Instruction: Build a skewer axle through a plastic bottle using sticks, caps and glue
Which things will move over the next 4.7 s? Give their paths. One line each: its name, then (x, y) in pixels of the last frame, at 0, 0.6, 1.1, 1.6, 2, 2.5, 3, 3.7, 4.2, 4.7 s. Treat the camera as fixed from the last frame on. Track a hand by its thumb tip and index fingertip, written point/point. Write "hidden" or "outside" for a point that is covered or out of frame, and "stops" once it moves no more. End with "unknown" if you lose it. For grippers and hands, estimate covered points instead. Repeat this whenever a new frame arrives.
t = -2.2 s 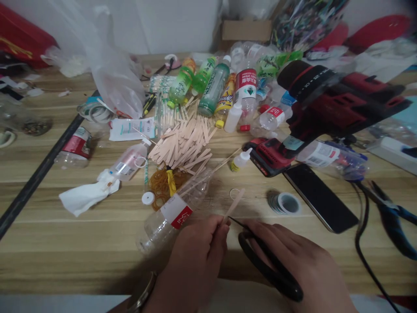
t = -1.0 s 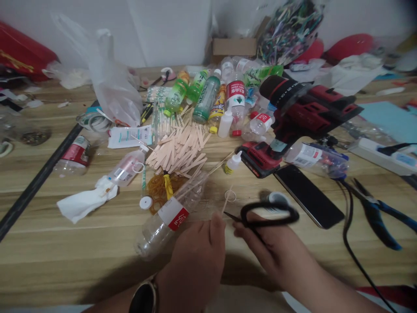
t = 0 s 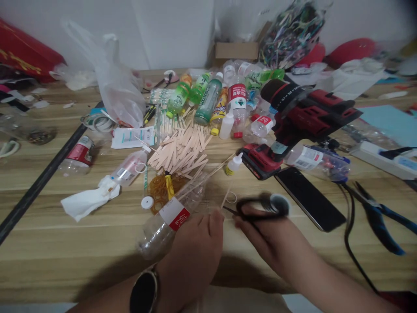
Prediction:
black-handled scissors: (251, 217) (250, 219) (250, 230) (248, 226) (250, 231) (250, 227) (256, 224) (291, 225) (275, 236) (260, 252)
wooden popsicle stick: (223, 205) (222, 203) (222, 205) (221, 206) (223, 207) (225, 208) (239, 207) (225, 204) (228, 205) (229, 206)
left hand: (207, 227)/(219, 214) (208, 223)/(219, 208) (208, 223)/(219, 208) (209, 222)/(219, 208) (211, 223)/(222, 206) (213, 225)/(222, 207) (225, 228)/(231, 222) (220, 217)/(224, 238) (220, 220)/(223, 247) (221, 231)/(225, 221)
right hand: (238, 216)/(234, 232) (235, 213)/(231, 234) (230, 214)/(234, 249) (231, 215)/(232, 240) (230, 215)/(231, 245) (234, 218)/(232, 237) (235, 225)/(234, 247) (248, 228)/(239, 236) (251, 234)/(241, 231) (256, 236)/(239, 228)

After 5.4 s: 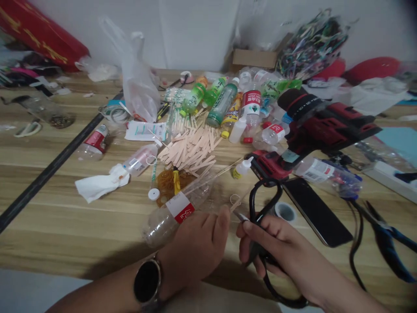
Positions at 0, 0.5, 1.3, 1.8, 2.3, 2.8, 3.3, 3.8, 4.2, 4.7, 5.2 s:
black-handled scissors: (259, 237) (279, 234) (270, 222) (270, 225) (270, 228) (270, 231) (264, 246) (254, 236) (256, 234) (253, 234) (252, 232)
wooden popsicle stick: (235, 207) (240, 200) (231, 192) (240, 207) (245, 216) (280, 237) (226, 201) (233, 207) (229, 219) (222, 223) (222, 223)
left hand: (222, 225)/(229, 209) (230, 221)/(234, 207) (227, 207)/(235, 204) (234, 227)/(237, 227) (232, 235)/(237, 234) (238, 233)/(242, 252) (234, 214)/(232, 218) (238, 218)/(232, 231) (219, 226)/(215, 249) (200, 195)/(194, 201) (192, 169)/(188, 164)
right hand: (236, 222)/(241, 249) (248, 223)/(242, 222) (245, 221)/(243, 235) unknown

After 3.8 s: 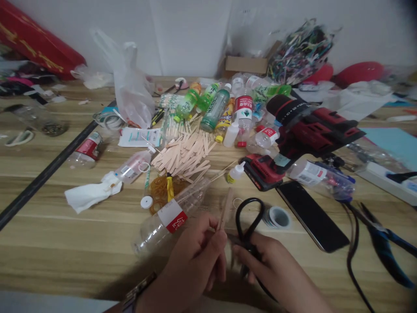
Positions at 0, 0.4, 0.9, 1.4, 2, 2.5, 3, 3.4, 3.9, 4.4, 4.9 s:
black-handled scissors: (248, 243) (250, 240) (248, 240) (246, 238) (272, 240) (267, 251) (256, 247) (252, 247) (256, 249) (258, 250) (254, 247)
wooden popsicle stick: (224, 214) (222, 226) stops
wooden popsicle stick: hidden hidden hidden hidden hidden (235, 236) (225, 222) (229, 226) (230, 231) (233, 233) (231, 228)
left hand: (228, 226)/(223, 240) (212, 234)/(208, 258) (192, 202)/(187, 208) (185, 175)/(181, 170) (197, 219)/(197, 232) (236, 251)/(231, 261) (237, 232)/(233, 242) (239, 237)/(237, 246) (241, 239)/(237, 245) (240, 237)/(239, 246) (242, 235)/(242, 244)
right hand: (230, 245)/(232, 253) (240, 243)/(243, 251) (240, 241)/(236, 244) (240, 242)/(236, 243) (260, 248)/(263, 258) (256, 256)/(259, 265) (227, 247)/(228, 250) (224, 249)/(224, 253) (231, 247)/(233, 258) (233, 259)/(234, 267) (239, 258)/(235, 262)

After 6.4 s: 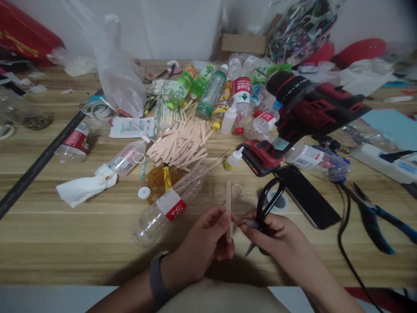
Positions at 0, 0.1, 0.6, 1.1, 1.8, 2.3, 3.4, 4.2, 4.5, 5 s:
black-handled scissors: (261, 222) (257, 223) (254, 225) (259, 230) (279, 221) (275, 223) (255, 244) (253, 221) stops
wooden popsicle stick: (229, 212) (230, 212) (234, 212) (235, 214) (223, 205) (231, 211) stops
left hand: (237, 211)/(236, 222) (238, 212)/(239, 221) (240, 219)/(243, 223) (238, 221)/(240, 230) (229, 207)/(230, 220) (229, 218)/(228, 237) (229, 220)/(229, 236) (239, 220)/(235, 235) (237, 220)/(235, 241) (237, 219)/(234, 242)
right hand: (238, 226)/(239, 229) (232, 229)/(232, 232) (227, 233)/(230, 245) (235, 233)/(232, 244) (259, 222)/(262, 230) (263, 227)/(251, 227) (272, 242)/(242, 223) (252, 225)/(249, 229) (254, 224)/(250, 231) (256, 225)/(249, 230)

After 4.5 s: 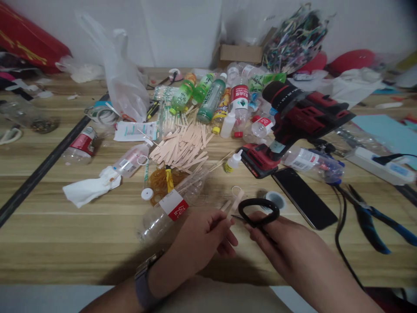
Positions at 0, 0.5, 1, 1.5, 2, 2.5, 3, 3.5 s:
black-handled scissors: (254, 220) (255, 220) (257, 218) (252, 222) (259, 231) (252, 249) (261, 249) (267, 252)
left hand: (237, 218)/(236, 239) (237, 217)/(234, 239) (236, 221)/(234, 241) (233, 220)/(232, 244) (223, 227)/(228, 235) (225, 225)/(228, 235) (230, 221)/(231, 249) (229, 221)/(229, 247)
right hand: (253, 222)/(249, 229) (255, 222)/(249, 228) (257, 220)/(254, 231) (255, 224)/(246, 226) (256, 228)/(242, 232) (267, 233)/(244, 219) (263, 230)/(236, 213) (266, 232)/(239, 213)

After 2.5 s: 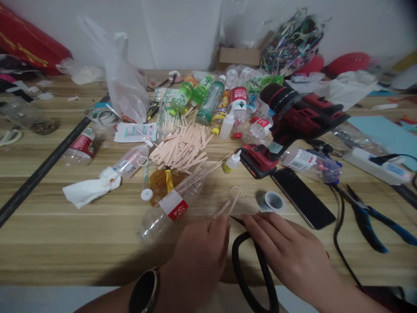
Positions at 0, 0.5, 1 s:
black-handled scissors: (251, 248) (260, 248) (266, 250)
left hand: (225, 225)/(227, 235) (229, 220)/(230, 249) (228, 221)/(228, 247)
right hand: (265, 232)/(244, 219) (262, 229)/(235, 213) (264, 231)/(238, 213)

